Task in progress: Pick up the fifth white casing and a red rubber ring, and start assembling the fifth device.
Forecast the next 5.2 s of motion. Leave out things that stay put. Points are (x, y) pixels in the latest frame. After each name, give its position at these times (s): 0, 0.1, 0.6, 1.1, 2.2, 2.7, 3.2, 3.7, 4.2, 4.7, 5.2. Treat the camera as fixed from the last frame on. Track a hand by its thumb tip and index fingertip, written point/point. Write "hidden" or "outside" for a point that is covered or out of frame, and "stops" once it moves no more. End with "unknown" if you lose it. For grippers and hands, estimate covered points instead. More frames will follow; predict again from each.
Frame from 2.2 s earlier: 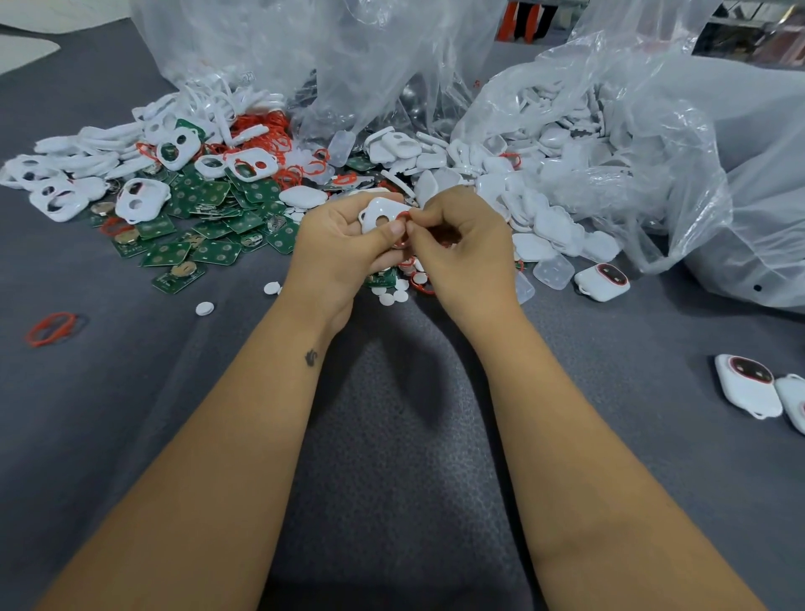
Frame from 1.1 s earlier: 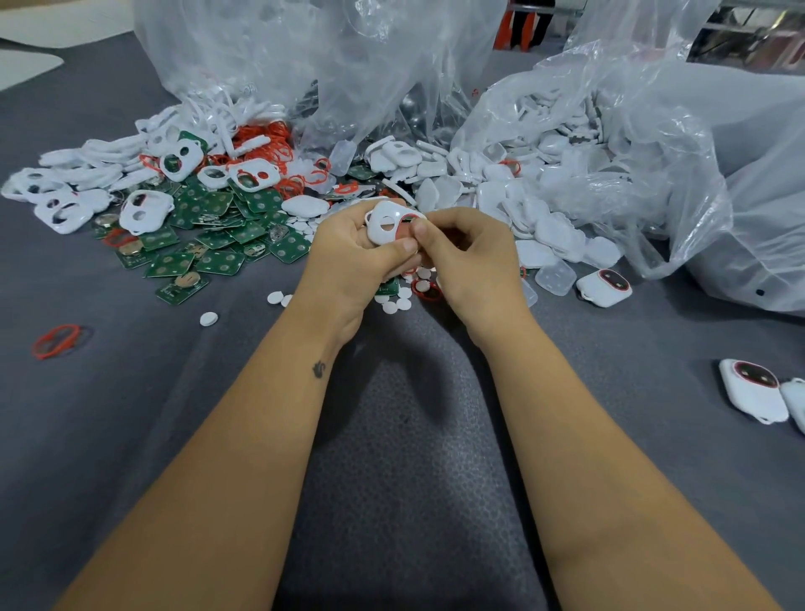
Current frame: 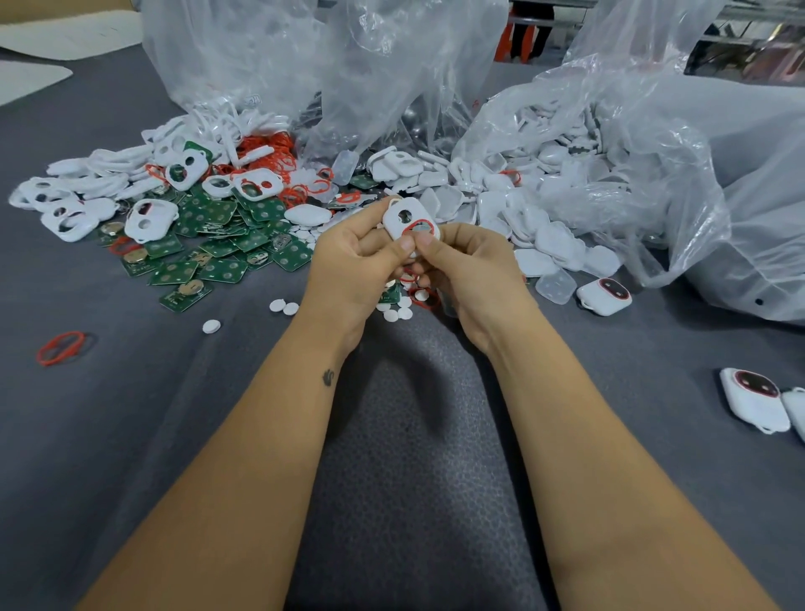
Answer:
white plastic casing: (409, 222) (406, 221) (411, 195) (415, 196) (417, 200) (409, 200) (418, 191) (400, 200) (259, 206) (260, 202) (331, 220)
red rubber ring: (419, 231) (416, 232) (411, 203) (415, 210) (417, 215) (411, 213) (417, 198) hidden hidden hidden hidden
left hand: (412, 241)/(412, 207) (406, 242)/(399, 196) (408, 227)/(417, 198) (413, 224)/(418, 189) (410, 218)/(415, 189) (397, 215)/(406, 187) (393, 214)/(402, 187) (403, 211)/(420, 198) (274, 205)/(275, 203) (274, 203)/(277, 194) (343, 223)/(351, 213)
right hand: (416, 237)/(411, 249) (414, 239)/(412, 250) (429, 215)/(411, 219) (425, 224)/(418, 230) (418, 222)/(415, 210) (420, 234)/(419, 197) (435, 212)/(424, 196) (410, 239)/(397, 230) (349, 272)/(335, 259) (400, 213)/(385, 210) (401, 236)/(383, 213)

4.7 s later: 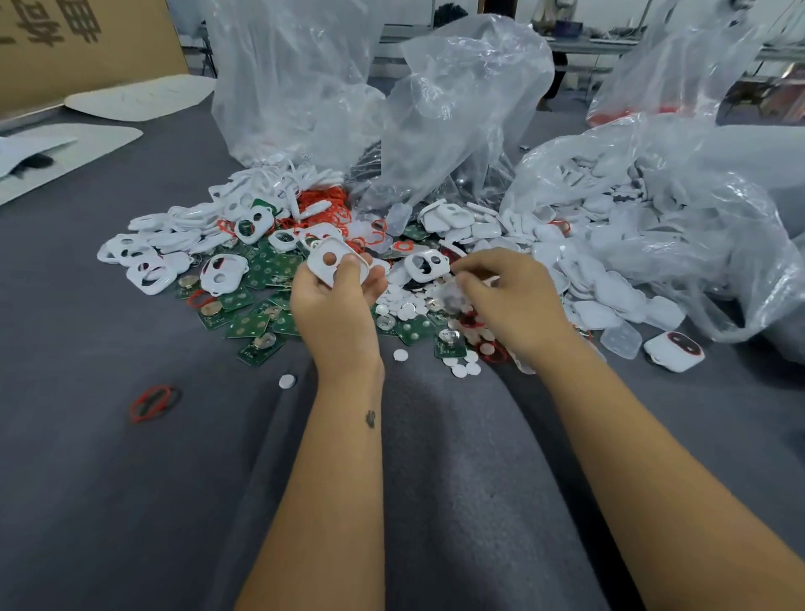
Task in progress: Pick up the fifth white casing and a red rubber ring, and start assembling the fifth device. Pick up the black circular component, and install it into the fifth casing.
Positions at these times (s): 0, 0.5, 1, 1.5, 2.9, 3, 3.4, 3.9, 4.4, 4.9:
white plastic casing: (336, 262) (399, 278) (360, 269) (366, 265) (460, 266) (460, 266) (445, 276) (454, 280) (463, 280) (486, 277)
black oval component: hidden hidden hidden hidden (494, 278) (492, 280) (493, 280) (500, 283) (499, 284) (486, 296)
white plastic casing: (426, 265) (427, 263) hidden hidden (377, 284) stops
left hand: (347, 263)/(351, 254) (410, 280)/(417, 269) (369, 258)/(345, 252) (376, 256)/(360, 227) (467, 300)/(491, 292) (465, 293)/(488, 284) (453, 289)/(439, 262) (447, 289)/(459, 281) (454, 284)/(472, 280) (470, 308)/(508, 284)
right hand: (465, 270)/(448, 267) (459, 288)/(439, 265) (443, 282)/(430, 280) (393, 279)/(396, 274) (501, 292)/(506, 275) (503, 298)/(500, 273) (497, 299)/(508, 261) (502, 293)/(506, 277) (498, 297)/(507, 276) (491, 297)/(493, 282)

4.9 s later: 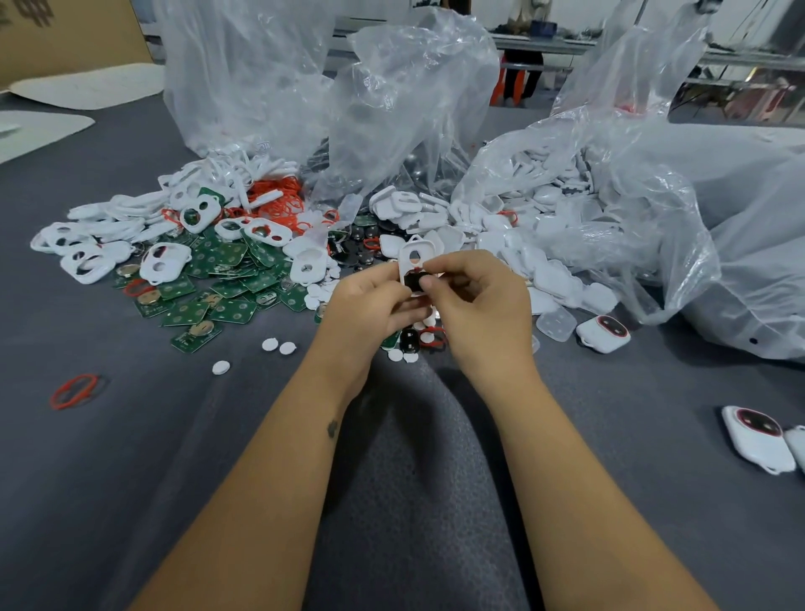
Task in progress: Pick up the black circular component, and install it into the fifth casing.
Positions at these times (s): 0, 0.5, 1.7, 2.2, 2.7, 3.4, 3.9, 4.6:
white plastic casing: (418, 261) (420, 259) (403, 274) (418, 272) (419, 262) (415, 260) (421, 256) (396, 275)
black oval component: (418, 280) (418, 278) (403, 290) (415, 287) (421, 295) (411, 276) (412, 272) (397, 284)
left hand: (406, 292)/(439, 267) (414, 292)/(442, 271) (393, 268)/(413, 267) (408, 293)/(433, 274) (407, 276)/(416, 251) (392, 265)/(400, 243) (399, 271)/(406, 252) (405, 295)/(415, 266)
right hand: (425, 281)/(421, 265) (427, 271)/(422, 261) (411, 285)/(399, 267) (422, 280)/(432, 272) (435, 287)/(404, 263) (427, 275)/(418, 256) (426, 278)/(423, 264) (438, 306)/(416, 253)

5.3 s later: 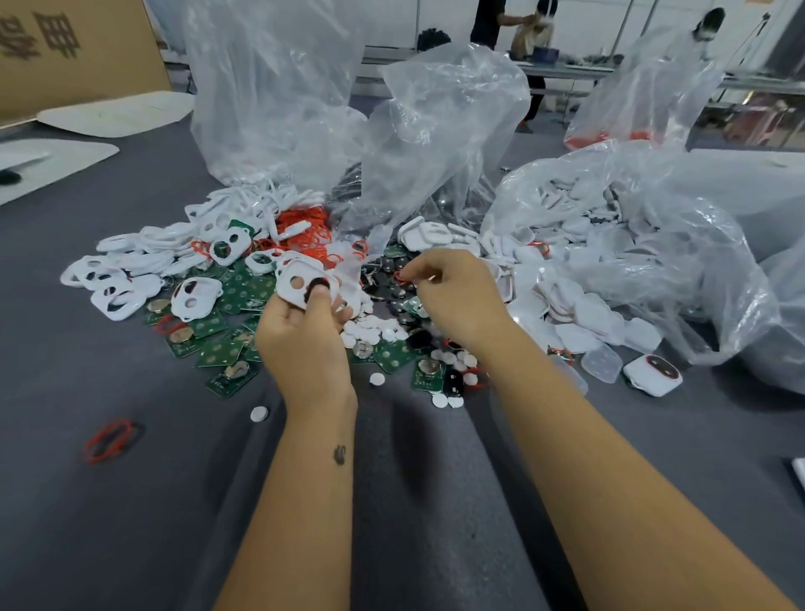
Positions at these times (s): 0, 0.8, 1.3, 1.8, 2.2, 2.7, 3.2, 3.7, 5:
white plastic casing: (306, 285) (411, 295) (451, 319) (444, 323) (449, 323) (449, 320) (449, 317) (436, 323) (449, 326)
black oval component: (317, 289) (419, 306) (459, 331) (452, 336) (458, 335) (461, 338) hidden hidden (449, 340)
small white round button: hidden (446, 304) (477, 303) (487, 304) (482, 307) (459, 320) (456, 315) hidden (458, 324)
left hand: (321, 286)/(321, 273) (415, 305)/(431, 294) (455, 332)/(460, 305) (449, 331)/(451, 312) (455, 334)/(459, 310) (456, 333)/(471, 312) (456, 332)/(475, 311) (449, 337)/(469, 323) (450, 341)/(467, 327)
right hand: (427, 284)/(397, 276) (452, 301)/(445, 309) (483, 309)/(483, 305) (490, 314)/(485, 290) (482, 306)/(481, 300) (463, 311)/(467, 309) (460, 309)/(461, 307) (452, 322)/(442, 305) (464, 321)/(461, 324)

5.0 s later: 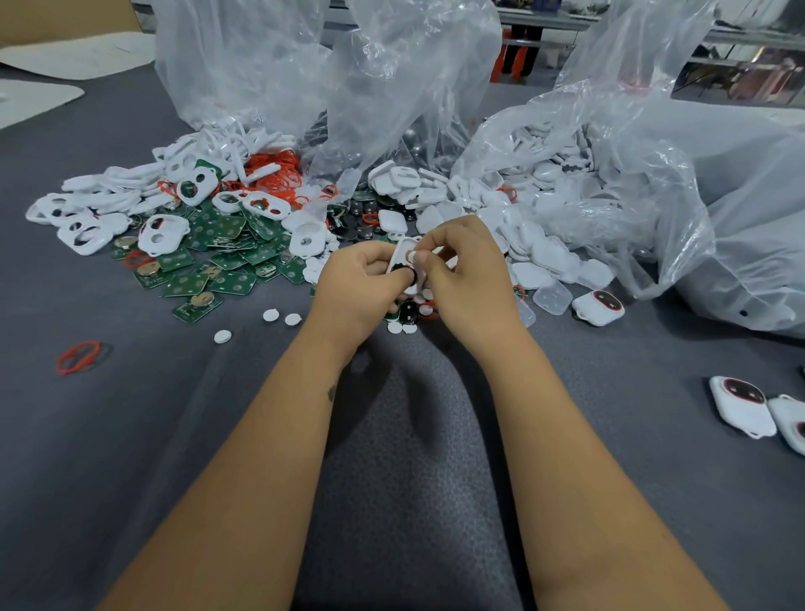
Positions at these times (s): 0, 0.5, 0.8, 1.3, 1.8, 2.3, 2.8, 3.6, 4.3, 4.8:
small white round button: (414, 257) (412, 259) (411, 259) (411, 257) (411, 257) (410, 253) (427, 235) (413, 252) (417, 253) hidden
right hand: (419, 254)/(416, 256) (416, 256)/(413, 257) (416, 258)/(414, 259) (418, 252)/(416, 252) (420, 253)/(417, 254) (414, 255)/(413, 249) (435, 244)/(429, 232) (418, 250)/(418, 245) stops

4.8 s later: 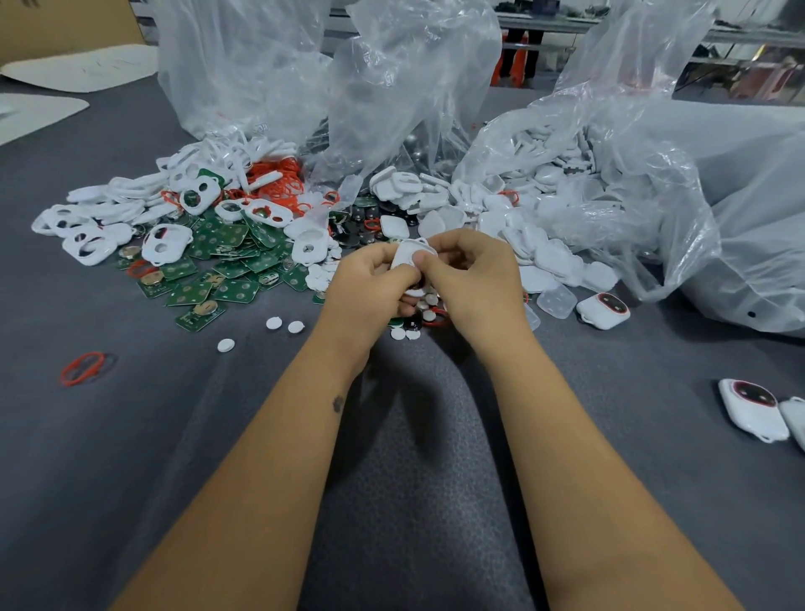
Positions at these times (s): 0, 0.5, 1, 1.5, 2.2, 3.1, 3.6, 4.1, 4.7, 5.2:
white plastic casing: (411, 258) (414, 268) (412, 258) (421, 264) (392, 246) (390, 253) (397, 257) (402, 257) (408, 260) (398, 268)
black oval component: (414, 279) (414, 281) (417, 275) (423, 281) (401, 261) (395, 275) (400, 274) (404, 275) hidden hidden
left hand: (411, 270)/(427, 258) (409, 260)/(427, 265) (409, 254)/(427, 247) (417, 263)/(434, 257) (390, 247)/(393, 248) (390, 256)/(401, 251) (393, 255)/(399, 250) (400, 265)/(416, 258) (409, 281)/(428, 257) (405, 287)/(436, 265)
right hand: (417, 254)/(419, 250) (433, 231)/(417, 258) (424, 251)/(416, 247) (428, 262)/(428, 258) (412, 266)/(401, 254) (403, 272)/(391, 256) (407, 265)/(403, 266) (409, 261)/(413, 248) (415, 262)/(410, 228) (414, 270)/(396, 255)

